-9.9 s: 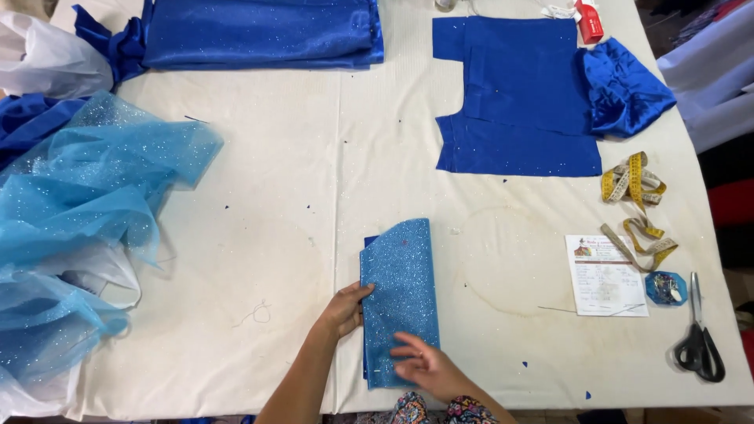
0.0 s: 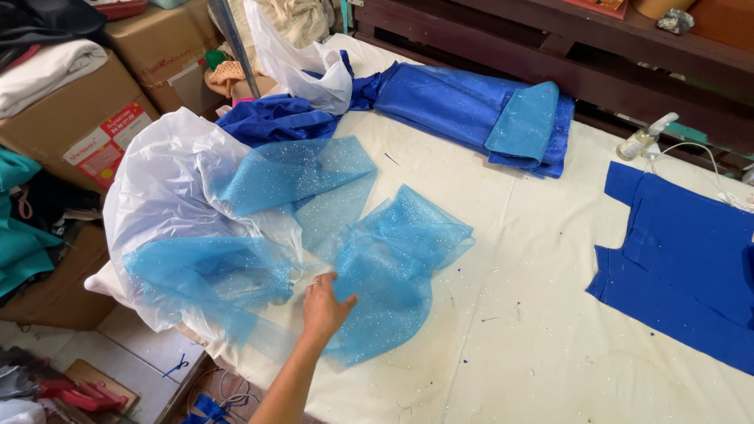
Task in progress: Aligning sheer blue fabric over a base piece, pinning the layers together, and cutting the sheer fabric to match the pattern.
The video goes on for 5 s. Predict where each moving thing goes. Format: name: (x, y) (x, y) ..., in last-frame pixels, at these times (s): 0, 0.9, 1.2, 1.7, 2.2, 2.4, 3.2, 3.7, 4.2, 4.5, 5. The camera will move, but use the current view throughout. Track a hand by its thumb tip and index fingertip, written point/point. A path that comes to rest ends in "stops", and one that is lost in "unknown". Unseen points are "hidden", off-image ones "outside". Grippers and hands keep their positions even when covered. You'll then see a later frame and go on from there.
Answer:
sheer light blue glitter fabric: (391, 271) (392, 271) (405, 268) (440, 298) (444, 313) (444, 313) (434, 315) (420, 323) stops
left hand: (354, 300)/(335, 279) (364, 277)/(349, 271) (384, 291)/(381, 269) outside/(459, 408) (421, 316)/(398, 298) (431, 290)/(402, 279) (363, 282)/(370, 289) (365, 296)/(363, 292) (356, 294)/(354, 291) (361, 312)/(349, 314) (356, 336)/(353, 349)
right hand: outside/(495, 416) (521, 389)/(518, 379) (515, 373)/(512, 364) (489, 390)/(485, 377) (504, 329)/(529, 320) (494, 335)/(519, 340) (496, 353)/(498, 349) (482, 373)/(479, 362) (476, 375)/(474, 371) (478, 368)/(475, 369) (481, 365)/(478, 366)

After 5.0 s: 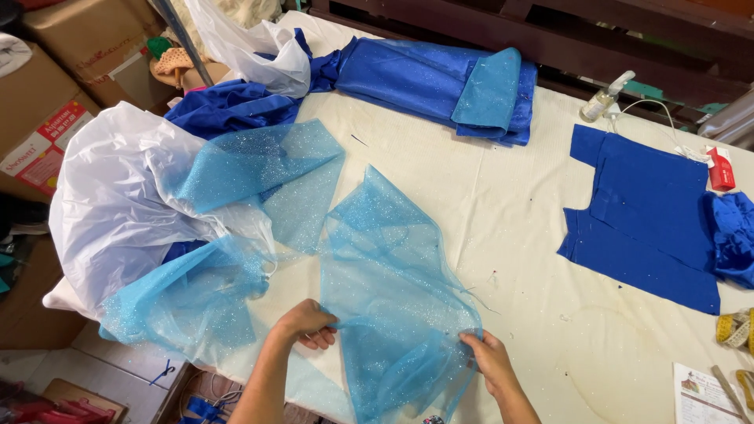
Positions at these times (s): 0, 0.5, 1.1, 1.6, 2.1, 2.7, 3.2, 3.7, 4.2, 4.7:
sheer light blue glitter fabric: (395, 300) (393, 277) (391, 276) (391, 273) (392, 282) (387, 323) (407, 215) (594, 8) (462, 266) (446, 277)
left hand: (336, 321)/(335, 334) (318, 271)/(325, 270) (345, 309)/(334, 326) (337, 309)/(341, 313) (308, 271)/(316, 272) (281, 363)/(272, 348) (300, 145)/(322, 164) (380, 68)/(386, 51) (338, 278)/(342, 270) (308, 313)/(304, 304)
right hand: (462, 335)/(459, 336) (482, 310)/(479, 308) (455, 327)/(461, 324) (465, 320)/(461, 318) (500, 302)/(497, 300) (474, 370)/(473, 371) (538, 185)/(545, 197) unknown

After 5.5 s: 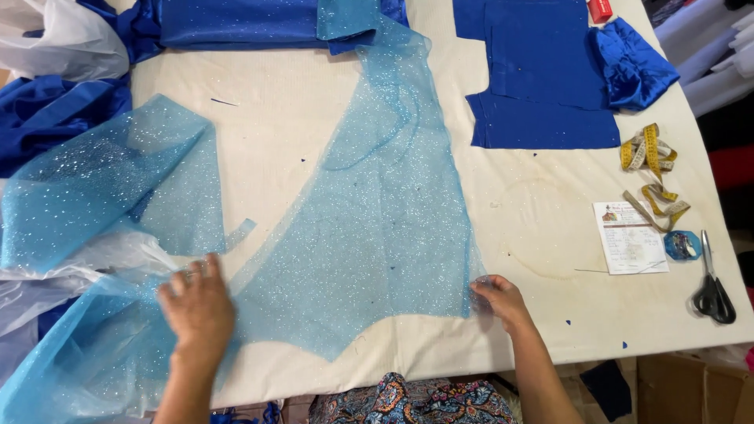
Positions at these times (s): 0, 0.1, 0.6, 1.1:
left hand: (217, 298)/(211, 258) (286, 284)/(288, 263) (437, 283)/(437, 284) (436, 283)/(436, 288)
right hand: (470, 287)/(475, 284) (471, 288)/(477, 284) (460, 301)/(458, 295) (480, 289)/(470, 264)

